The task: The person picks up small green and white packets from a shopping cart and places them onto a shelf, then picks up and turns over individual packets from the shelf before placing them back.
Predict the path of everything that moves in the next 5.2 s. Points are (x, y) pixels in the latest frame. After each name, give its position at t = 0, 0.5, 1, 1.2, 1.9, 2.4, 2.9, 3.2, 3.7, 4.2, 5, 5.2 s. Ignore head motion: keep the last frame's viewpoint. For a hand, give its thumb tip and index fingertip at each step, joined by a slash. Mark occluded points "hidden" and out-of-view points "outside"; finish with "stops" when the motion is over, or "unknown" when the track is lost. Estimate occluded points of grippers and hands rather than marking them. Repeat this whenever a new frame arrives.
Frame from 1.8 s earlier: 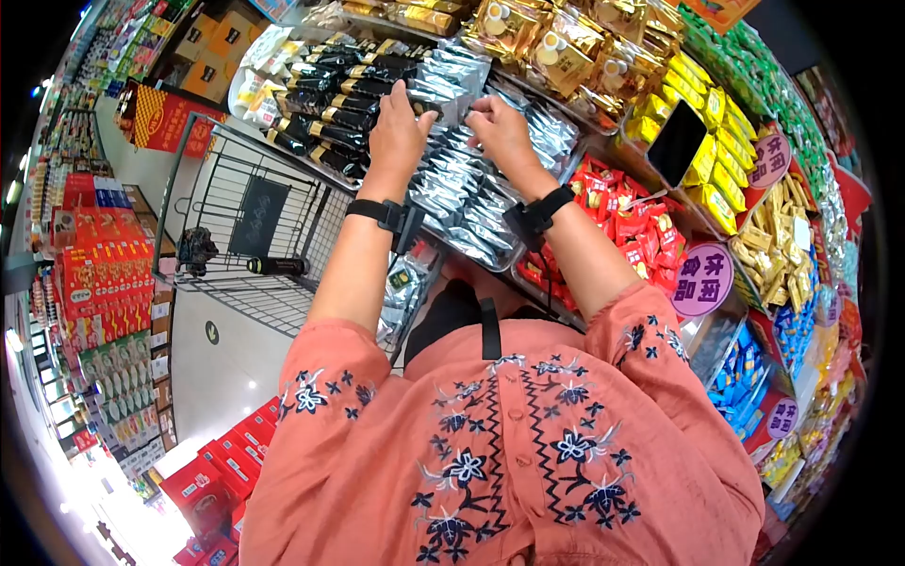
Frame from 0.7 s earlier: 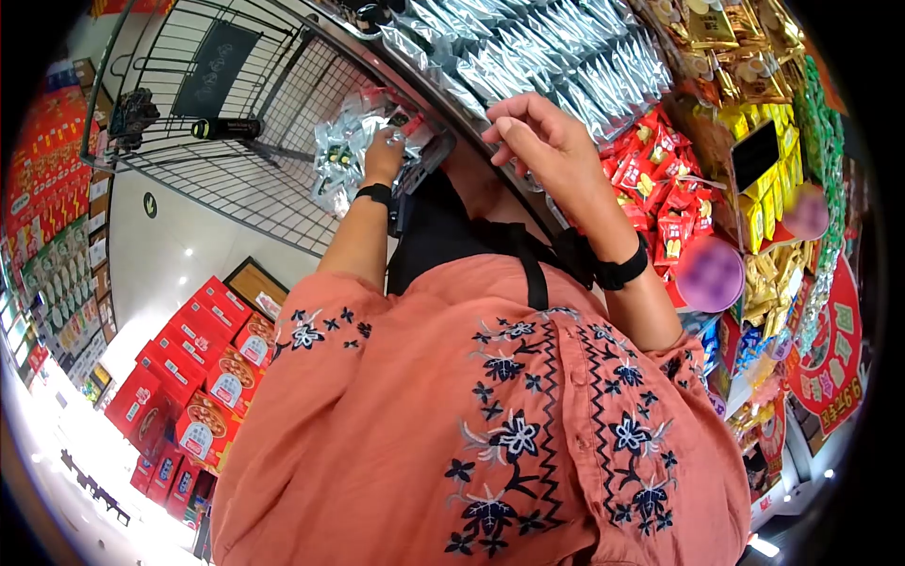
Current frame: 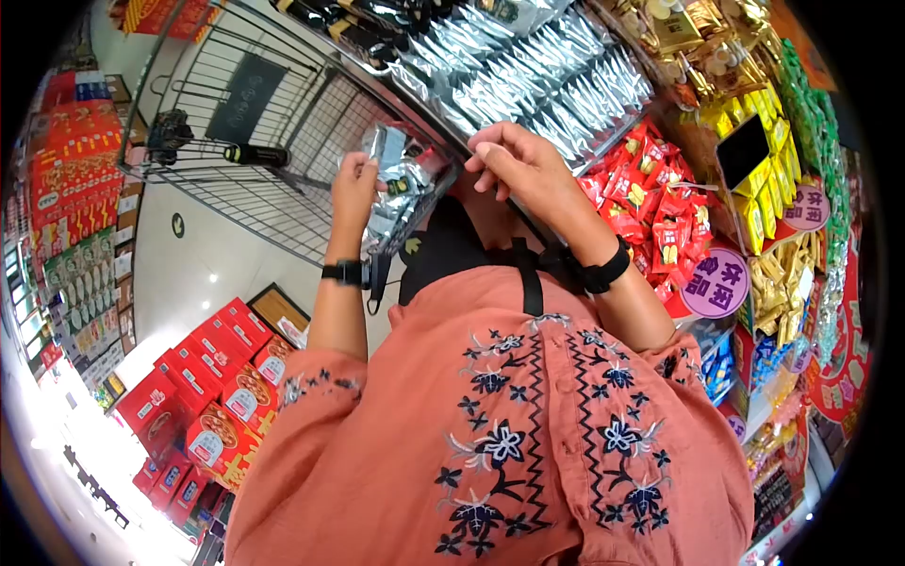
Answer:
green and white snack packet: (383, 147) (481, 151) (514, 156) (519, 150) (527, 82) (510, 13) (516, 9) (514, 13) (512, 7) (509, 4) (507, 13) (507, 13)
left hand: (375, 162)/(375, 162) (427, 190)/(432, 162) (470, 180)/(467, 152) (509, 192)/(504, 162) (513, 93)/(506, 75) (479, 5)/outside (487, 4)/outside (494, 14)/outside (496, 12)/outside (482, 13)/outside (393, 177)/(387, 174) (408, 164)/(397, 160)
right hand: (484, 147)/(472, 149) (518, 126)/(483, 117) (559, 145)/(529, 122) (559, 140)/(535, 115) (551, 98)/(545, 84) (536, 42)/(526, 29) (545, 38)/(532, 29) (554, 31)/(552, 18) (550, 24)/(546, 10) (573, 41)/(564, 27) (428, 200)/(427, 199) (431, 217)/(430, 210)

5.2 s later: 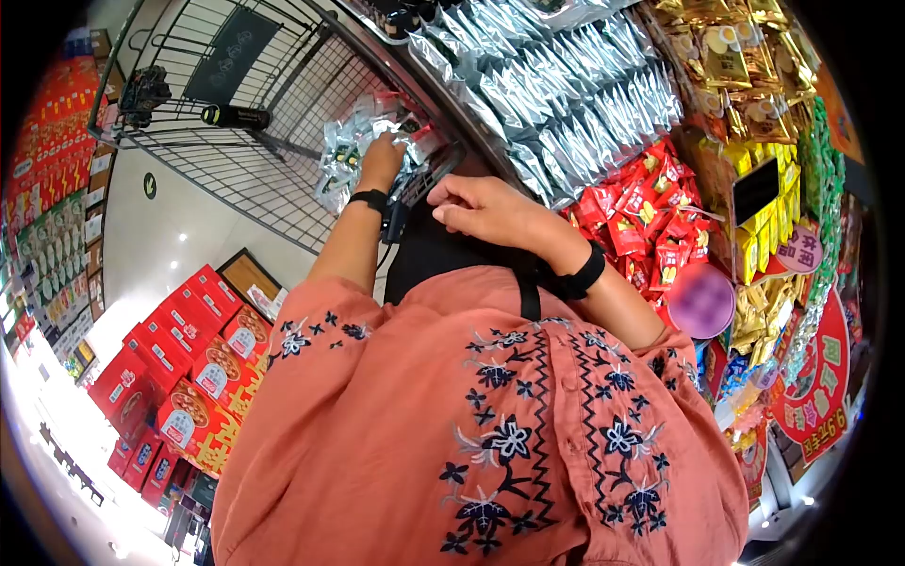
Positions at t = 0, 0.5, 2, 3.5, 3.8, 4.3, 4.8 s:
green and white snack packet: hidden (406, 130) (483, 169) outside stops
left hand: (404, 141)/(392, 134) (418, 146)/(410, 150) (523, 166)/(511, 134) (546, 2)/outside (551, 2)/outside (549, 7)/outside (399, 54)/(384, 54)
right hand: (439, 214)/(437, 204) (452, 203)/(448, 195) (539, 173)/(518, 135) (567, 17)/(579, 21) (574, 18)/(584, 21) (574, 30)/(585, 32) (573, 94)/(568, 101)

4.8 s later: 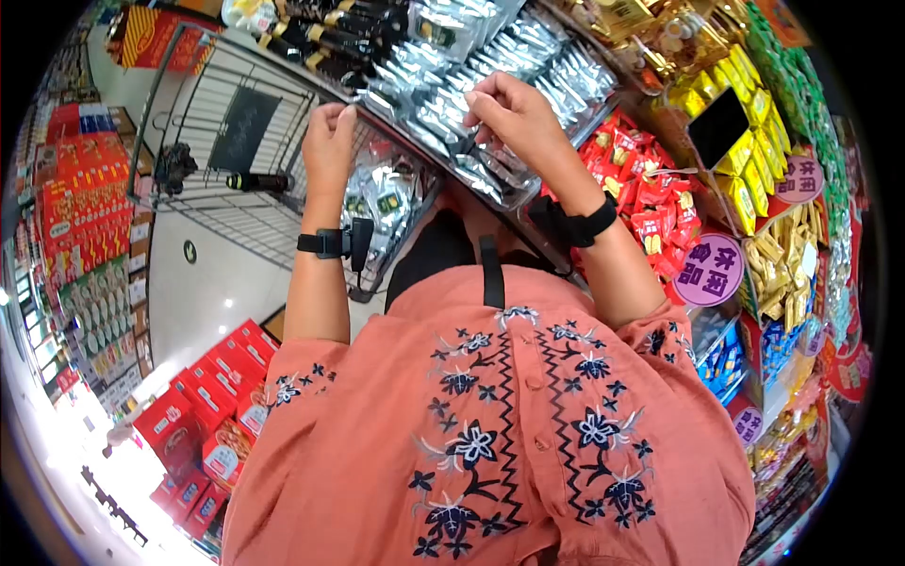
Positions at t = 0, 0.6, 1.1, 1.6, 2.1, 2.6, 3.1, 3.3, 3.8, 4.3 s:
green and white snack packet: hidden hidden hidden (373, 188) (329, 167) (382, 128) (420, 115) (426, 65) (431, 42) (432, 39)
left hand: (350, 109)/(344, 111) (386, 206)/(373, 192) (389, 213)/(377, 201) (396, 212)/(383, 203) (322, 178)/(326, 168) (373, 144)/(376, 127) (387, 106)/(391, 103) (391, 50)/(386, 43) (406, 25)/(390, 14) (435, 28)/(395, 6)
right hand: (469, 97)/(473, 105) (403, 186)/(404, 188) (402, 179)/(405, 183) (404, 184)/(407, 187) (403, 157)/(402, 154) (417, 129)/(422, 135) (456, 116)/(462, 127) (460, 75)/(463, 84) (452, 48)/(456, 51) (457, 48)/(468, 44)

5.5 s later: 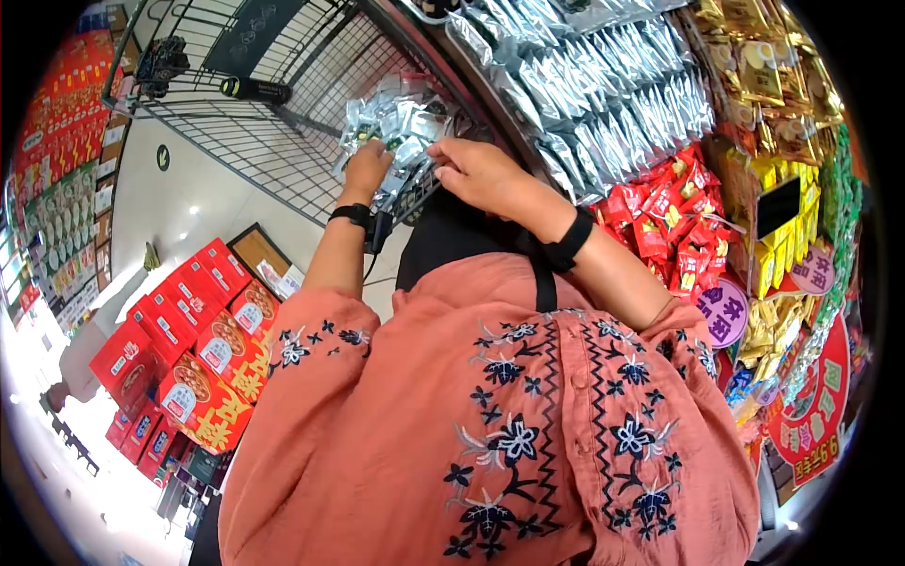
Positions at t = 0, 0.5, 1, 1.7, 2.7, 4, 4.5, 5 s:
green and white snack packet: hidden hidden hidden (446, 93) (539, 107) (548, 23) outside outside
left hand: (391, 153)/(381, 145) (408, 158)/(397, 146) (406, 163)/(399, 152) (443, 105)/(455, 107) (502, 87)/(502, 88) outside outside (568, 14)/outside
right hand: (439, 172)/(434, 152) (451, 183)/(445, 164) (448, 184)/(447, 162) (469, 140)/(464, 97) (599, 121)/(583, 124) (596, 60)/(593, 54) (588, 20)/(588, 24) (594, 22)/(595, 28)

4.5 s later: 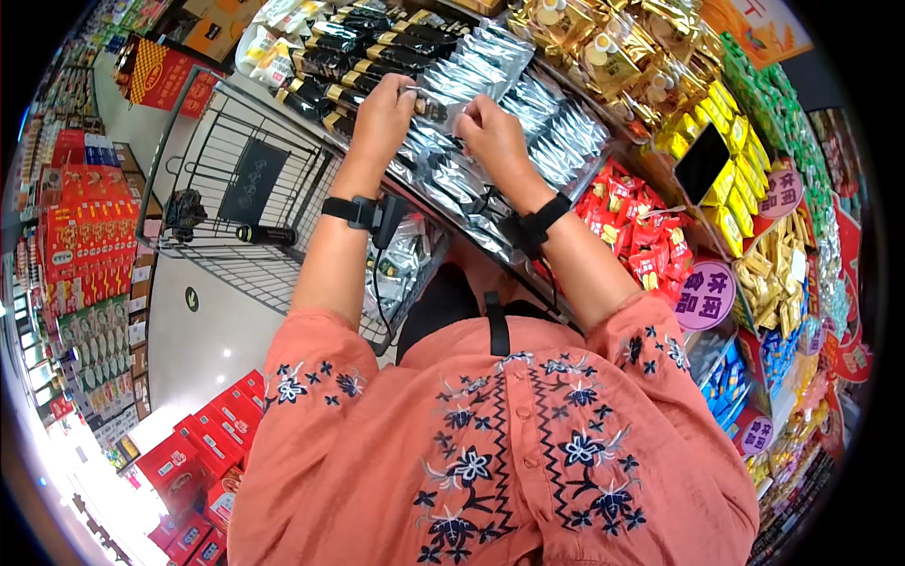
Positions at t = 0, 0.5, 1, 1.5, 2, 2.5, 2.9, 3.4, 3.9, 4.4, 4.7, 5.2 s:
green and white snack packet: hidden hidden hidden hidden hidden hidden hidden hidden (365, 235) (381, 239) (380, 227) (401, 218)
left hand: (412, 93)/(409, 84) (445, 121)/(413, 86) (440, 123)/(415, 90) (350, 202)/(349, 208) (393, 247)/(384, 244) (411, 232)/(406, 209) (414, 253)/(410, 233) (401, 258)/(400, 253) (363, 248)/(373, 239) (342, 233)/(351, 224) (354, 235)/(369, 222) (384, 215)/(390, 205)
right hand: (460, 117)/(464, 120) (462, 118)/(468, 120) (463, 123)/(472, 123) (424, 206)/(429, 212) (419, 277)/(412, 264) (419, 266)/(415, 252) (421, 268)/(417, 254) (426, 271)/(424, 258) (383, 233)/(384, 223) (407, 237)/(409, 235) (408, 235)/(409, 235) (405, 193)/(406, 200)

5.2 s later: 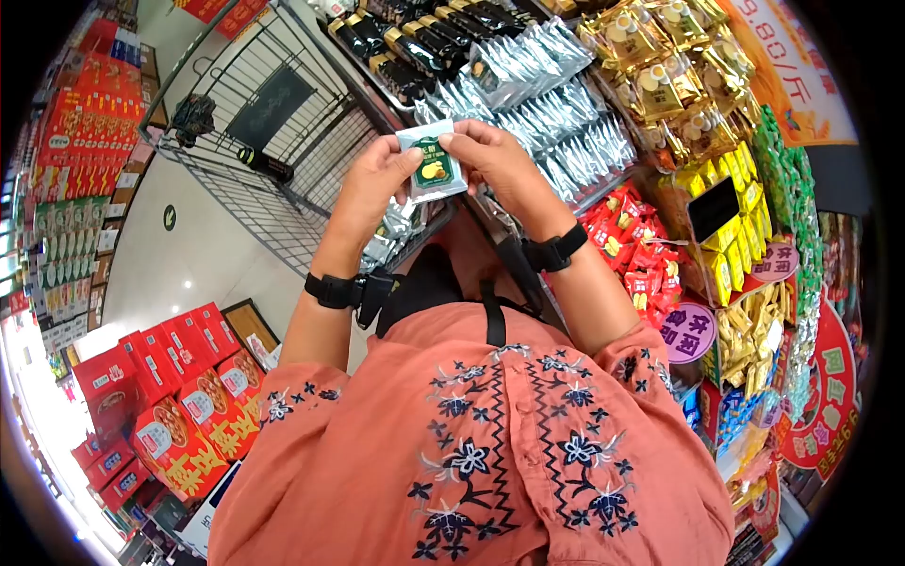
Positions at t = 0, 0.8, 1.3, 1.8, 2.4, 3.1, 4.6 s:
green and white snack packet: (431, 161) (474, 94) (481, 83) stops
left hand: (416, 151)/(421, 147) (450, 79)/(454, 78) (464, 58)/(464, 56) (464, 67)/(462, 47) (487, 93)/(468, 60) (390, 171)/(388, 174) (392, 183)/(397, 182)
right hand: (446, 137)/(441, 146) (502, 113)/(504, 116) (499, 107)/(503, 114) (500, 108)/(510, 116) (502, 102)/(512, 110) (410, 186)/(408, 179) (400, 206)/(405, 164)

